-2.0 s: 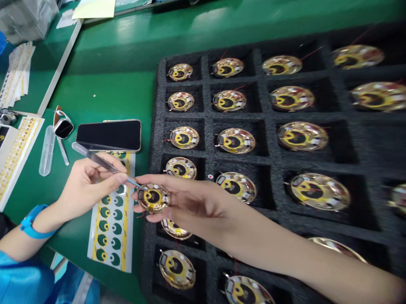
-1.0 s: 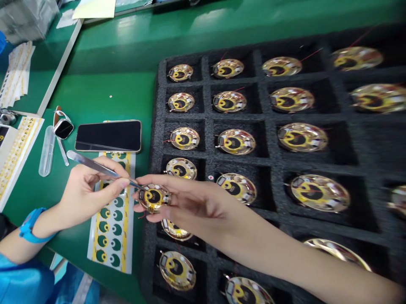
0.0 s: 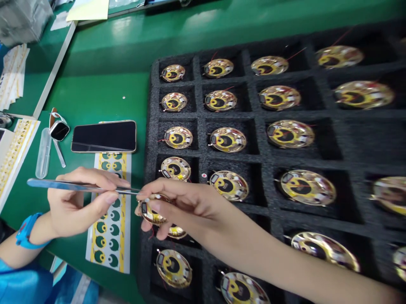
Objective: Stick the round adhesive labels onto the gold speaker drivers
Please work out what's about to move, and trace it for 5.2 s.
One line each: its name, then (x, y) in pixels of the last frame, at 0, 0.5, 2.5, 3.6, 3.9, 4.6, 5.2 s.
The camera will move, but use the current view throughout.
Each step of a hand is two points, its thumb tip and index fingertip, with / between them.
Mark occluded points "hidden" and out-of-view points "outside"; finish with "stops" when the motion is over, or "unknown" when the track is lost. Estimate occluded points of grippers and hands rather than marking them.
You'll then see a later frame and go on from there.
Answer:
metal tweezers: (84, 187) (88, 174) (87, 166) (88, 186) (82, 187) (95, 187) (106, 181)
gold speaker driver: (154, 209) (152, 210) (370, 139) stops
gold speaker driver: hidden hidden (385, 201) (146, 200) (150, 195) stops
left hand: (118, 192)/(118, 191) (114, 182)/(112, 181) (105, 170)/(104, 172) (115, 201)/(120, 198) (109, 199)/(107, 198) (122, 197)/(125, 194) (126, 190)/(127, 189)
right hand: (142, 204)/(138, 207) (144, 215)/(131, 207) (394, 195)/outside (139, 203)/(135, 191) (137, 204)/(137, 201) (146, 202)/(139, 188) (142, 207)/(129, 192)

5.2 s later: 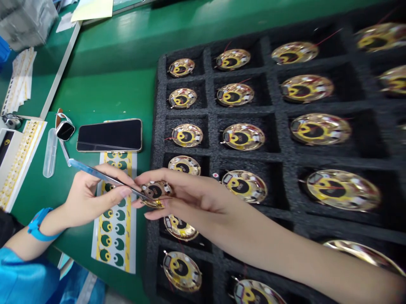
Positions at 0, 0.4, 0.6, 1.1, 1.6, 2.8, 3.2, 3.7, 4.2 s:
metal tweezers: (110, 181) (105, 173) (87, 153) (86, 156) (87, 153) (105, 166) (104, 167) (101, 168) (100, 169)
gold speaker driver: (156, 193) (159, 190) (167, 181) (166, 177) (165, 177) (151, 192) (152, 191) (153, 189) (154, 187)
left hand: (130, 189)/(132, 188) (124, 180)/(119, 179) (108, 161)/(104, 160) (106, 161)/(103, 161) (107, 160)/(107, 160) (124, 172)/(120, 171) (125, 171)/(120, 173) (123, 173)/(119, 174) (121, 174)/(119, 173)
right hand: (147, 207)/(134, 192) (145, 200)/(139, 189) (151, 186)/(149, 176) (151, 181)/(149, 174) (150, 181)/(148, 175) (151, 200)/(128, 178) (150, 206)/(129, 179) (153, 201)/(131, 177) (153, 200)/(132, 174)

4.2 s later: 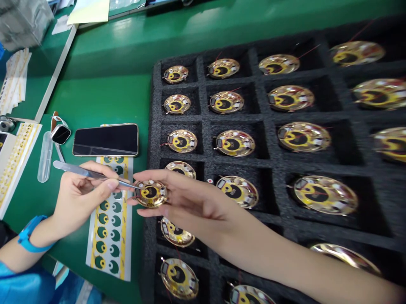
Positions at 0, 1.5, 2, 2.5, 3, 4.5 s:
metal tweezers: (96, 176) (95, 240) (77, 201) (73, 172) (76, 163) (81, 172)
gold speaker driver: (151, 193) (160, 199) (160, 205) (160, 201) (160, 206) outside
gold speaker driver: hidden hidden outside outside outside (179, 200)
left hand: (118, 180)/(115, 180) (122, 217)/(135, 221) (108, 196)/(112, 192) (97, 174)/(96, 170) (93, 165)/(92, 163) (102, 174)/(102, 174)
right hand: (149, 208)/(128, 180) (147, 204)/(144, 195) (148, 199)/(145, 201) (152, 203)/(146, 196) (154, 209)/(149, 190) (180, 191)/(190, 195)

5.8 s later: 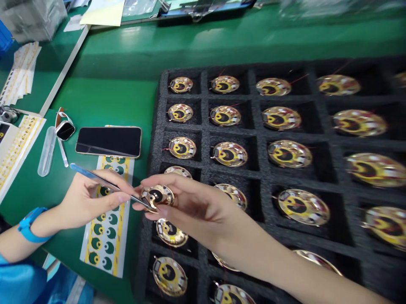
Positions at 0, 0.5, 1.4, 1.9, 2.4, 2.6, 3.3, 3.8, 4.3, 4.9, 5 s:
metal tweezers: (113, 187) (83, 156) (88, 155) (88, 153) (87, 152) (85, 153) (100, 175) (105, 180) (107, 178) stops
gold speaker driver: (157, 197) (167, 186) (162, 187) (160, 188) (160, 188) (161, 187) (154, 190) (159, 188) (162, 187) stops
left hand: (129, 197)/(134, 197) (104, 164)/(100, 161) (104, 158)/(101, 156) (104, 156)/(103, 154) (104, 155)/(103, 153) (102, 158)/(101, 155) (119, 177)/(120, 175) (124, 180)/(124, 179) (126, 179)/(124, 177) stops
right hand: (152, 204)/(139, 188) (154, 187)/(152, 178) (152, 188)/(148, 180) (151, 187)/(147, 179) (149, 188)/(144, 179) (151, 187)/(145, 178) (158, 198)/(140, 172) (155, 199)/(145, 177) (154, 198)/(148, 177) (155, 196)/(152, 177) (153, 197)/(152, 178)

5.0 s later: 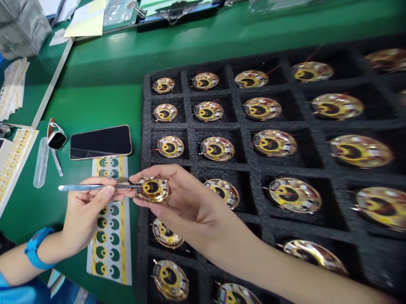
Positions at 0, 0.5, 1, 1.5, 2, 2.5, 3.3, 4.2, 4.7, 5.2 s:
metal tweezers: (99, 187) (97, 190) (95, 195) (97, 228) (92, 237) (85, 209) (82, 191) (76, 182) (71, 182) (81, 183)
gold speaker driver: (153, 189) (153, 189) (153, 189) (153, 190) (164, 199) (155, 194) (157, 194) (155, 204) hidden outside
left hand: (118, 185)/(117, 184) (116, 189)/(116, 186) (116, 192)/(118, 190) (121, 210)/(147, 206) (117, 221)/(131, 221) (107, 200)/(117, 199) (101, 186)/(105, 183) (97, 179)/(98, 178) (94, 181)/(96, 181) (94, 186)/(90, 184)
right hand: (143, 201)/(141, 182) (146, 197)/(139, 181) (144, 198)/(139, 180) (149, 196)/(139, 185) (145, 194)/(147, 192) (148, 193)/(139, 187) (153, 182)/(136, 181) (148, 206)/(147, 191) unknown

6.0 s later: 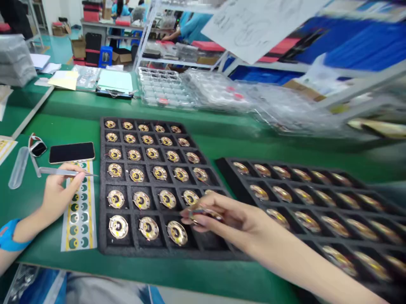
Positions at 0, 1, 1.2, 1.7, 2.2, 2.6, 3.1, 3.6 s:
metal tweezers: (69, 172) (79, 179) (79, 185) (80, 180) (66, 165) (57, 153) (68, 151) (64, 211)
gold speaker driver: (204, 214) (108, 172) (107, 176) (108, 175) (113, 171) (112, 173) (113, 166) (115, 161)
black smartphone: (72, 152) (72, 152) (72, 152) (72, 152) (72, 152) (72, 152) (78, 155) (77, 215)
left hand: (83, 173)/(84, 174) (92, 181)/(95, 177) (96, 185)/(99, 182) (96, 182)/(100, 179) (80, 166)/(80, 164) (64, 152)/(71, 153) (76, 165)/(80, 149) (72, 232)/(78, 202)
right hand: (184, 212)/(194, 218) (107, 177)/(97, 168) (107, 179)/(94, 170) (106, 183)/(96, 175) (106, 176)/(103, 171) (104, 177)/(102, 173) (106, 168)/(104, 164) (108, 163)/(106, 160)

